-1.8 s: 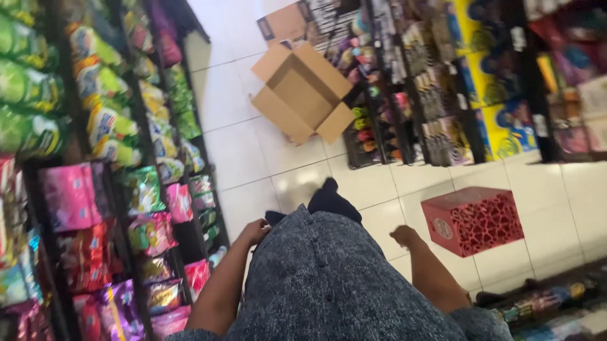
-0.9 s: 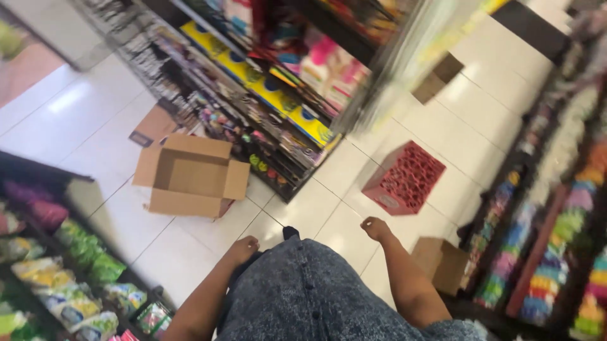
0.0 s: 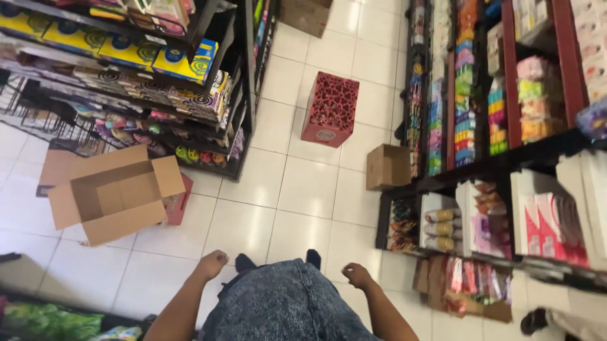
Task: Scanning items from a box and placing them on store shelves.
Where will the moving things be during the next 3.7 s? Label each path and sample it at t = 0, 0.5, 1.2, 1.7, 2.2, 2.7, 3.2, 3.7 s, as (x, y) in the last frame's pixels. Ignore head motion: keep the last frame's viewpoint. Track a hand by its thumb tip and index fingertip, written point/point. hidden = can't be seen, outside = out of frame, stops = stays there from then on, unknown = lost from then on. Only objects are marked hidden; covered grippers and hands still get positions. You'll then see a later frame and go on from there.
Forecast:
black handheld barcode scanner: hidden hidden hidden hidden hidden (347, 203) (314, 193) (351, 206)
left hand: (230, 257)/(226, 257) (251, 287)/(247, 285) outside unknown
right hand: (341, 271)/(343, 271) (369, 261)/(369, 261) (282, 222)/(281, 220) (339, 225)/(341, 224) (362, 231)/(363, 229) (354, 202)/(347, 212) (329, 196)/(330, 200) (353, 206)/(363, 211)

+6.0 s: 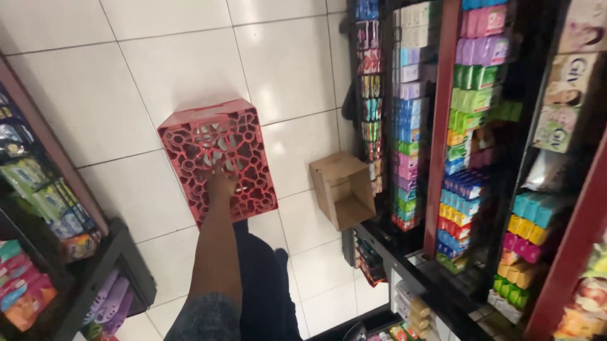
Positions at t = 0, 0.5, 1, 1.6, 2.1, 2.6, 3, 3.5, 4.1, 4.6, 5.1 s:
red plastic lattice crate: (219, 161) (224, 177) (203, 243) outside outside outside outside outside outside outside outside
left hand: (234, 176)/(218, 159) (236, 191)/(230, 179) (225, 264)/(216, 255) outside outside outside outside outside outside outside outside

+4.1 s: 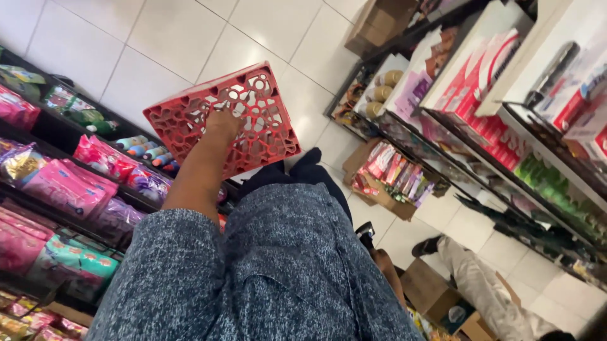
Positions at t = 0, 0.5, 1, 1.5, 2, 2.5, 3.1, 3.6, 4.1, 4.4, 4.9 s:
red plastic lattice crate: (225, 120) (261, 143) (305, 177) (314, 186) (313, 175) (297, 164) (294, 174) (298, 171) (313, 181) (338, 202) (365, 231)
black handheld barcode scanner: (366, 237) (394, 246) (439, 258) (440, 257) (439, 252) (422, 237) (433, 236) (423, 237) (431, 258) (459, 263) (488, 271)
left hand: (240, 125)/(241, 124) (274, 150)/(275, 146) (312, 185)/(308, 179) (320, 192)/(317, 186) (319, 185)/(318, 177) (301, 176)/(298, 172) (295, 191)/(295, 179) (301, 189)/(300, 176) (315, 191)/(317, 183) (347, 208)/(342, 203) (369, 239)/(364, 233)
right hand: (370, 252)/(369, 257) (397, 265)/(397, 263) (444, 267)/(439, 274) (448, 267)/(444, 271) (444, 259)/(441, 267) (430, 248)/(427, 249) (438, 246)/(436, 251) (431, 250)/(429, 251) (439, 269)/(435, 275) (468, 272)/(465, 275) (497, 279)/(495, 280)

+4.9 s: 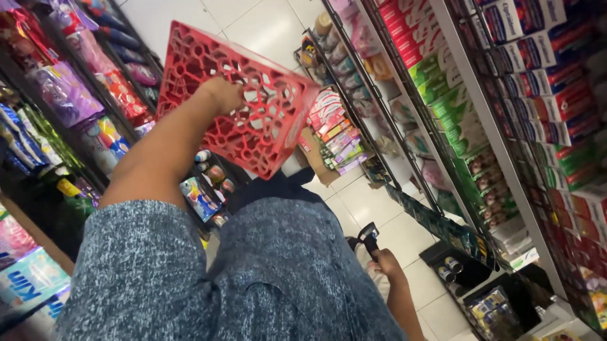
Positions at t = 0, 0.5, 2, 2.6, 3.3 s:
red plastic lattice crate: (235, 99) (236, 144) (254, 194) (250, 184) (252, 181)
black handheld barcode scanner: (370, 240) (393, 236) (425, 259) (418, 285) (413, 293)
left hand: (234, 107)/(235, 103) (241, 162)/(238, 155) (252, 206)/(259, 202) (247, 198)/(249, 198) (257, 190)/(260, 190)
right hand: (374, 249)/(373, 253) (402, 247)/(403, 249) (431, 271)/(430, 271) (425, 298)/(425, 298) (422, 308)/(422, 309)

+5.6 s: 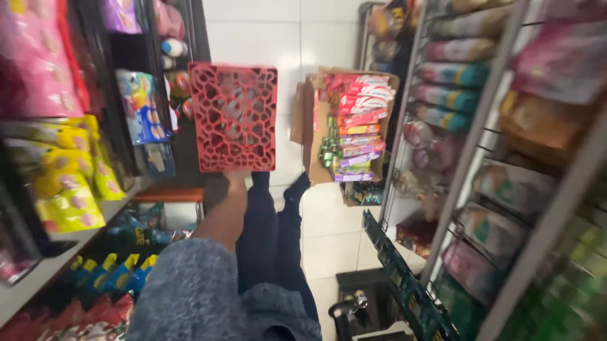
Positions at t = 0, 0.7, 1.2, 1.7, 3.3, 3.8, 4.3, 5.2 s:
black handheld barcode scanner: hidden (354, 295) (365, 286) (375, 294) hidden hidden (338, 89) (367, 145)
shallow cardboard box of toothpaste: (347, 126) (347, 126) (347, 126) (347, 126) (347, 126) (347, 126) (360, 118) (350, 124)
left hand: (226, 186)/(236, 173) (273, 248)/(248, 248) (271, 286)/(265, 284) (305, 307)/(287, 307) (316, 84)/(305, 78) (373, 65)/(384, 55) (369, 69)/(376, 60) (362, 75)/(370, 68)

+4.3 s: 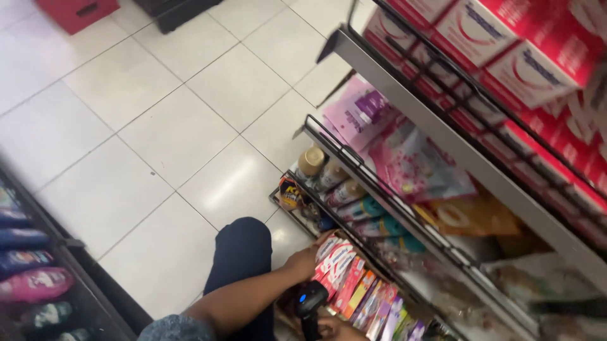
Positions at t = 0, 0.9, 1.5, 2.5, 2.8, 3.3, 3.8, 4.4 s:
black handheld barcode scanner: (309, 305) (387, 340) outside outside outside outside outside outside
shallow cardboard box of toothpaste: (356, 292) (352, 307) (353, 311) (356, 308) (352, 314) (353, 315) (359, 325) (368, 334)
left hand: (315, 263)/(315, 250) (314, 277)/(316, 263) (321, 280)/(319, 269) (328, 259)/(320, 252) (325, 261)/(322, 245) (321, 263)/(316, 253) (322, 273)/(319, 264) (329, 283)/(320, 274)
right hand: outside/(305, 330) outside outside outside outside outside outside outside

